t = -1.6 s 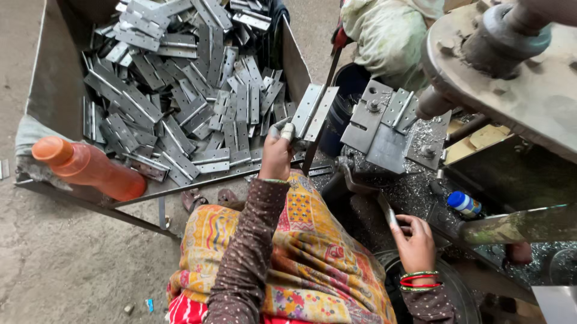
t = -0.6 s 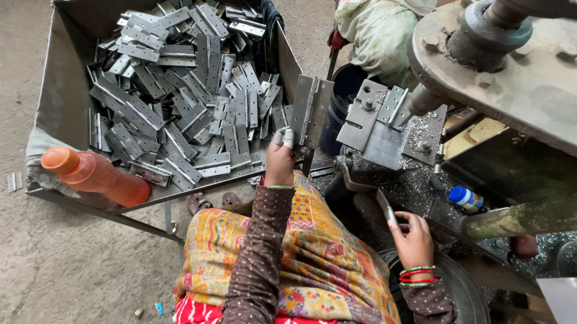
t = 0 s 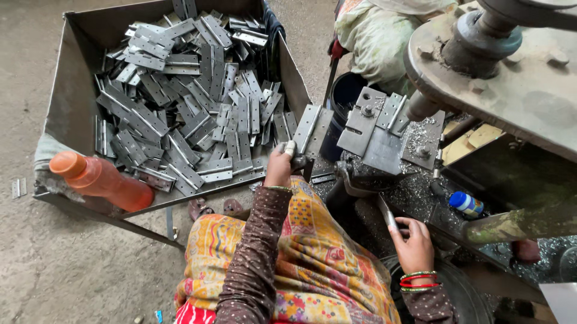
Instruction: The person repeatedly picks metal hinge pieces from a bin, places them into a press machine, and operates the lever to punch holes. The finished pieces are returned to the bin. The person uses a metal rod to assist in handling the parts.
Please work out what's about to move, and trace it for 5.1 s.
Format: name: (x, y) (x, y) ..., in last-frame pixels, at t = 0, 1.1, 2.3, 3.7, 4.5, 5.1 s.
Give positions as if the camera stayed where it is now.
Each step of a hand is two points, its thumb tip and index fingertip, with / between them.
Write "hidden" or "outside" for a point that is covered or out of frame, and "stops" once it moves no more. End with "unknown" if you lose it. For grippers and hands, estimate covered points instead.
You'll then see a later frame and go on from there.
steel hinge: (312, 131) (386, 151) (390, 124) (398, 107) (396, 140) (389, 149)
metal press lever: (387, 212) (388, 211) (370, 226) (372, 225) (388, 214) (388, 214)
left hand: (292, 141)/(297, 143) (371, 172)/(375, 153) (379, 148)/(377, 141) (386, 129)/(383, 128) (403, 154)/(400, 145) (382, 165)/(378, 153)
right hand: (392, 224)/(398, 218) (388, 222)/(400, 215) (362, 236)/(375, 234) (366, 237)/(383, 230) (395, 223)/(408, 216) (389, 227)/(402, 219)

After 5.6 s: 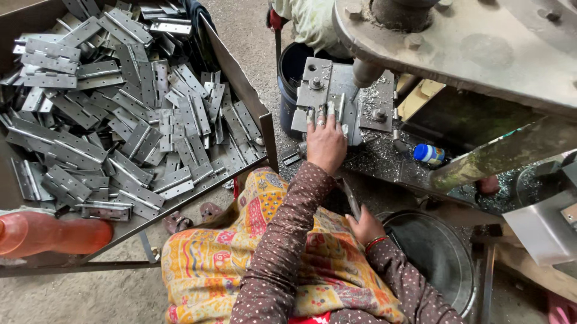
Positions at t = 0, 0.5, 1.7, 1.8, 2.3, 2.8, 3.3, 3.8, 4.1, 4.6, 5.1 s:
steel hinge: (342, 115) (345, 115) (350, 91) (349, 87) (351, 82) stops
steel hinge: (195, 116) (195, 116) (195, 116) (195, 116) (195, 116) (195, 116) (195, 116) (203, 106) (194, 107) (275, 87) (322, 126)
metal press lever: (352, 200) (349, 201) (352, 201) (351, 198) (354, 201) (351, 200) (363, 191) (365, 188) (362, 186) (358, 192) (357, 195)
left hand: (341, 133)/(335, 123) (341, 137)/(333, 129) (342, 117)/(339, 109) (340, 122)/(338, 113) (343, 106)/(339, 107) (343, 113)/(341, 114) (242, 131)/(226, 123) (211, 117)/(200, 106) (190, 112)/(190, 106) (283, 120)/(286, 93) (332, 147)/(313, 121)
right hand: (347, 215)/(363, 204) (342, 213)/(353, 210) (347, 212)/(360, 209) (344, 214)/(358, 206) (348, 212)/(359, 213) (348, 211)/(360, 207) (361, 214)/(371, 216) (358, 206)/(367, 208) (355, 206)/(365, 208) (353, 211)/(365, 212) (351, 212)/(364, 211)

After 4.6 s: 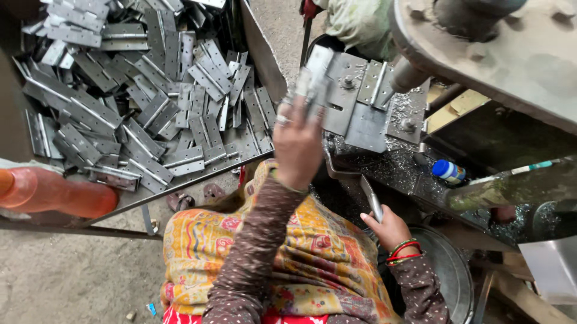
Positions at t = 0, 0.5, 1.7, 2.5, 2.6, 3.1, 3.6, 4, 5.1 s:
steel hinge: (312, 79) (349, 126) (372, 103) (378, 97) (381, 97) (380, 83) (374, 145) (363, 112) (373, 122)
metal press lever: (371, 197) (369, 200) (358, 204) (361, 208) (367, 203) (359, 207) (381, 203) (375, 204) (359, 211)
left hand: (313, 115)/(322, 87) (356, 148)/(341, 120) (363, 127)/(360, 116) (365, 127)/(364, 121) (367, 125)/(364, 120) (367, 112)/(362, 114) (362, 166)/(366, 154) (382, 129)/(377, 126) (369, 145)/(361, 134)
right hand: (364, 216)/(376, 218) (361, 217)/(375, 217) (353, 218)/(367, 213) (354, 221)/(366, 219) (363, 221)/(376, 219) (353, 219)/(365, 216) (393, 201)/(403, 195) (387, 206)/(396, 200) (351, 225)/(368, 213)

